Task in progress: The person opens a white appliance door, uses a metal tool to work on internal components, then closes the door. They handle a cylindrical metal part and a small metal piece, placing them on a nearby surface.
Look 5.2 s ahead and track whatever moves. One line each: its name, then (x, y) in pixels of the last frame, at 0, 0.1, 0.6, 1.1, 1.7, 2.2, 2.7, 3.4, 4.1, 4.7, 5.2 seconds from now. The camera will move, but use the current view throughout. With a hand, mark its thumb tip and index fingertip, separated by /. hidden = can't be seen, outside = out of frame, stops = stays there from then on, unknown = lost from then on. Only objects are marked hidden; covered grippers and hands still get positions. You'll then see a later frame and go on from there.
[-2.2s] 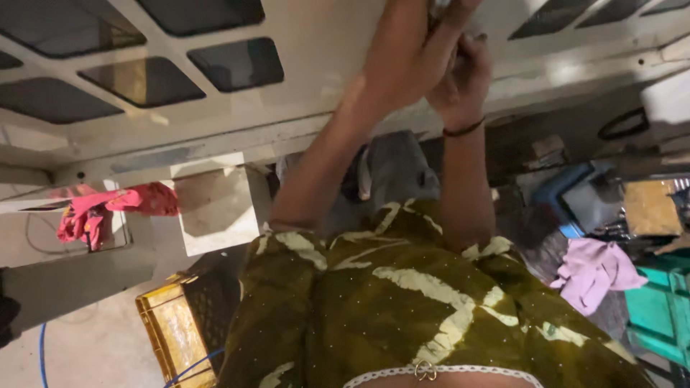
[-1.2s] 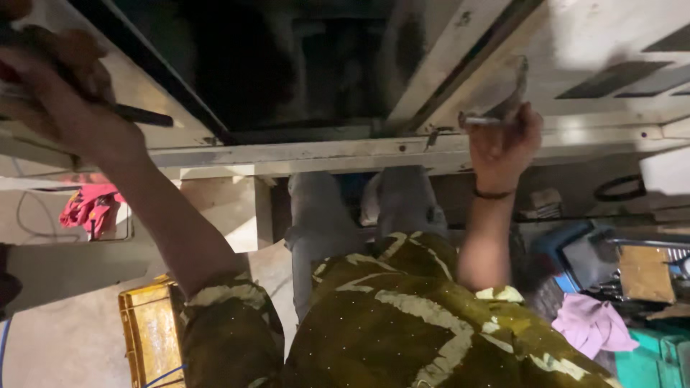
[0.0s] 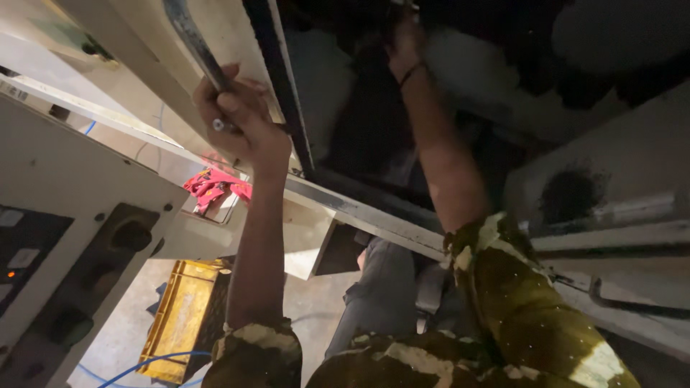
white sliding machine door with long steel handle: (183, 75) (185, 78) (191, 83) (182, 92) (177, 97) (174, 93) (178, 84) (177, 81) (178, 72) (176, 62) (259, 91)
cylindrical steel shaft: (471, 114) (463, 99) (430, 39) (413, 37) (405, 51) (398, 62) (401, 62) (406, 64) (406, 59) (415, 59) (631, 241)
cylindrical steel shaft: (221, 125) (223, 125) (225, 123) (222, 130) (205, 129) (205, 130) (212, 124) (214, 129) (216, 128) (222, 129) (310, 136)
left hand: (221, 94)/(227, 68) (223, 96)/(231, 70) (226, 96)/(238, 70) (221, 101)/(233, 77) (201, 99)/(219, 75) (202, 100)/(222, 78) (209, 96)/(222, 67) (211, 100)/(222, 71) (211, 96)/(225, 68) (217, 100)/(230, 72) (230, 80)/(251, 83)
right hand: (409, 4)/outside (419, 4)/outside (465, 16)/(432, 20) (443, 3)/(412, 18) (426, 28)/(423, 31) (396, 34)/(401, 45) (397, 36)/(401, 44) (402, 40)/(406, 47) (402, 34)/(406, 41) (410, 35)/(413, 41) (612, 201)/(647, 159)

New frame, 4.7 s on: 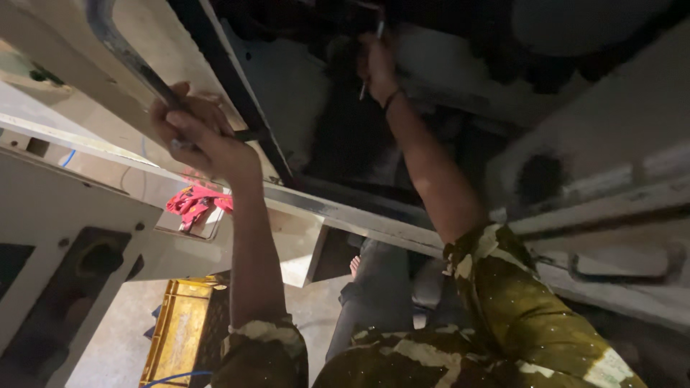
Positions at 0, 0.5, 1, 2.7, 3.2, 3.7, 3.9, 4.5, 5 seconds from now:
white sliding machine door with long steel handle: (129, 86) (214, 105) (291, 94) (355, 197) stops
white sliding machine door with short handle: (625, 248) (625, 248) (625, 248) hidden hidden outside outside outside outside
cylindrical steel shaft: (372, 59) (576, 197) (641, 281) hidden hidden hidden outside outside outside
cylindrical steel shaft: (181, 144) (269, 140) (347, 137) (591, 201) (612, 174) (537, 135) (521, 113) hidden hidden
left hand: (171, 116)/(183, 89) (187, 98)/(210, 99) (357, 118)/(367, 103) (620, 210)/(565, 209) (585, 164)/(601, 165) (546, 129)/(549, 141) (533, 106)/(526, 114) (603, 62)/(604, 71) (582, 54)/(584, 67)
right hand: (364, 37)/(367, 42) (553, 163)/(578, 120) (654, 251)/(626, 229) unknown

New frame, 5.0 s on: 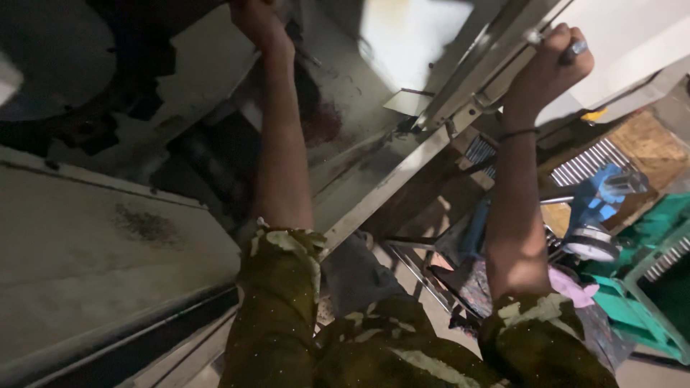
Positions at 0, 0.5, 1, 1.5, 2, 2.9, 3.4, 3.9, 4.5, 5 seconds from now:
white sliding machine door with short handle: (604, 38) (616, 39) (619, 27) (618, 12) (619, 7) (616, 3) outside (603, 2) outside (453, 35)
cylindrical steel shaft: (571, 52) (580, 53) (569, 54) (567, 47) (572, 48) (577, 37) (567, 37) (566, 37) (542, 24) (414, 119)
cylindrical steel shaft: hidden hidden hidden hidden hidden (299, 66) (298, 68) (298, 72) (273, 145) (216, 311)
left hand: outside outside outside (277, 3)/outside (274, 2)/outside (294, 2)/outside (288, 5)/outside (286, 2)/outside outside (146, 285)/(168, 271)
right hand: (565, 28)/(554, 59) (578, 27)/(565, 49) (561, 28)/(552, 62) (560, 24)/(547, 52) (564, 25)/(552, 38) (572, 14)/(571, 18) (561, 16)/(551, 24) (559, 14)/(546, 31) (536, 1)/(529, 25) (405, 93)/(397, 116)

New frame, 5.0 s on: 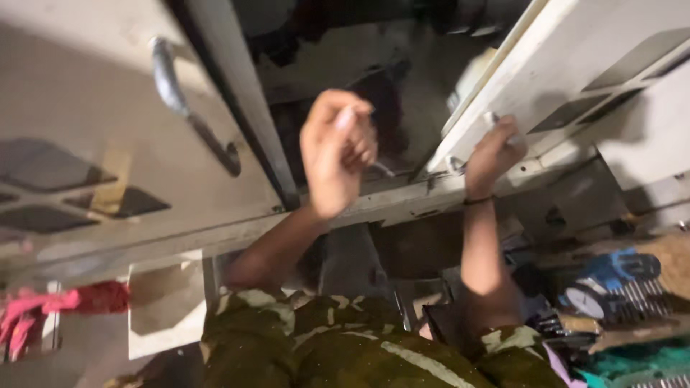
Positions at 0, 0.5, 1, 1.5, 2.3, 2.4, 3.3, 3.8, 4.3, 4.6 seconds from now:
white sliding machine door with long steel handle: (119, 140) (100, 164) (160, 146) (144, 169) stops
white sliding machine door with short handle: (582, 75) (467, 111) (476, 125) (378, 116) stops
cylindrical steel shaft: (509, 142) (380, 165) (365, 177) (390, 187) outside outside (268, 280) (434, 249) (486, 249) (488, 258)
cylindrical steel shaft: (369, 156) (243, 191) hidden hidden outside outside (176, 291) (400, 221) (455, 221) (463, 232)
left hand: (347, 109)/(361, 110) (206, 140)/(218, 121) (325, 127)/(332, 124) (302, 150)/(310, 137) outside outside (87, 270)/(123, 255) (387, 168)/(402, 162) (427, 148)/(465, 147) (442, 166)/(475, 168)
right hand: (513, 119)/(495, 136) (372, 140)/(366, 160) (361, 153)/(353, 154) (382, 166)/(383, 161) outside outside (257, 291)/(251, 281) (424, 249)/(407, 227) (468, 235)/(456, 224) (473, 241)/(460, 236)

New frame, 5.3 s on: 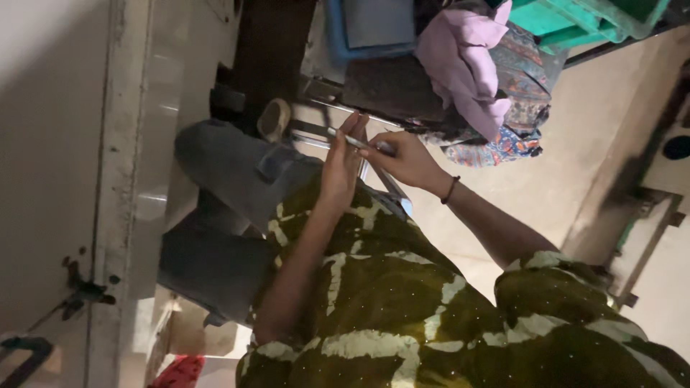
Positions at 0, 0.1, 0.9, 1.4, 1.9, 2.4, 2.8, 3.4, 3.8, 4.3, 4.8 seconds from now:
cylindrical steel shaft: (385, 149) (382, 142) (357, 131) (265, 172) (173, 239) (167, 255) (173, 266) (189, 270) (190, 266) (191, 255) (182, 271)
cylindrical steel shaft: (354, 142) (356, 139) (321, 134) (155, 180) (79, 276) (14, 310) (5, 328) (27, 318) (32, 314) (48, 263) (36, 270)
left hand: (337, 131)/(357, 116) (336, 128)/(358, 122) (323, 130)/(334, 119) (160, 215)/(127, 139) (22, 307)/outside outside outside (14, 357)/outside (15, 355)/outside (30, 349)/(4, 331) (21, 356)/(10, 331)
right hand: (364, 153)/(369, 155) (362, 150)/(369, 149) (347, 146)/(355, 134) (241, 209)/(224, 194) (143, 266)/(106, 276) (105, 290)/(89, 287) (105, 295)/(82, 286) (118, 299)/(102, 278) (119, 297)/(106, 276) (119, 286)/(113, 260) (105, 286)/(88, 263)

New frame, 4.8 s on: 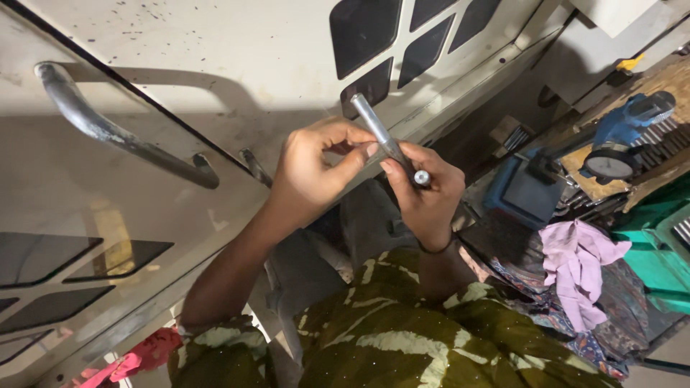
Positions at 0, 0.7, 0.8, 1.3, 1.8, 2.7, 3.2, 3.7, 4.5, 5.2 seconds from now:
cylindrical steel shaft: (422, 179) (426, 180) (425, 180) (425, 179) (422, 182) (436, 175) (443, 182) (444, 189) (430, 199) (493, 206)
cylindrical steel shaft: (381, 133) (384, 133) (382, 133) (383, 134) (380, 136) (391, 134) (397, 139) (404, 139) (393, 145) (442, 223)
left hand: (365, 150)/(372, 138) (362, 148)/(365, 140) (363, 148)/(368, 138) (366, 151)/(372, 143) (367, 151)/(369, 146) (364, 163)/(367, 155) (394, 160)/(389, 141) (394, 147)/(396, 142) (385, 154)/(384, 150) (432, 214)/(444, 219)
right hand: (386, 161)/(397, 144) (388, 160)/(401, 142) (387, 160)/(399, 143) (387, 160)/(399, 141) (384, 162)/(398, 143) (389, 156)/(410, 143) (396, 159)/(418, 146) (406, 159)/(425, 148) (405, 170)/(412, 157) (488, 203)/(493, 209)

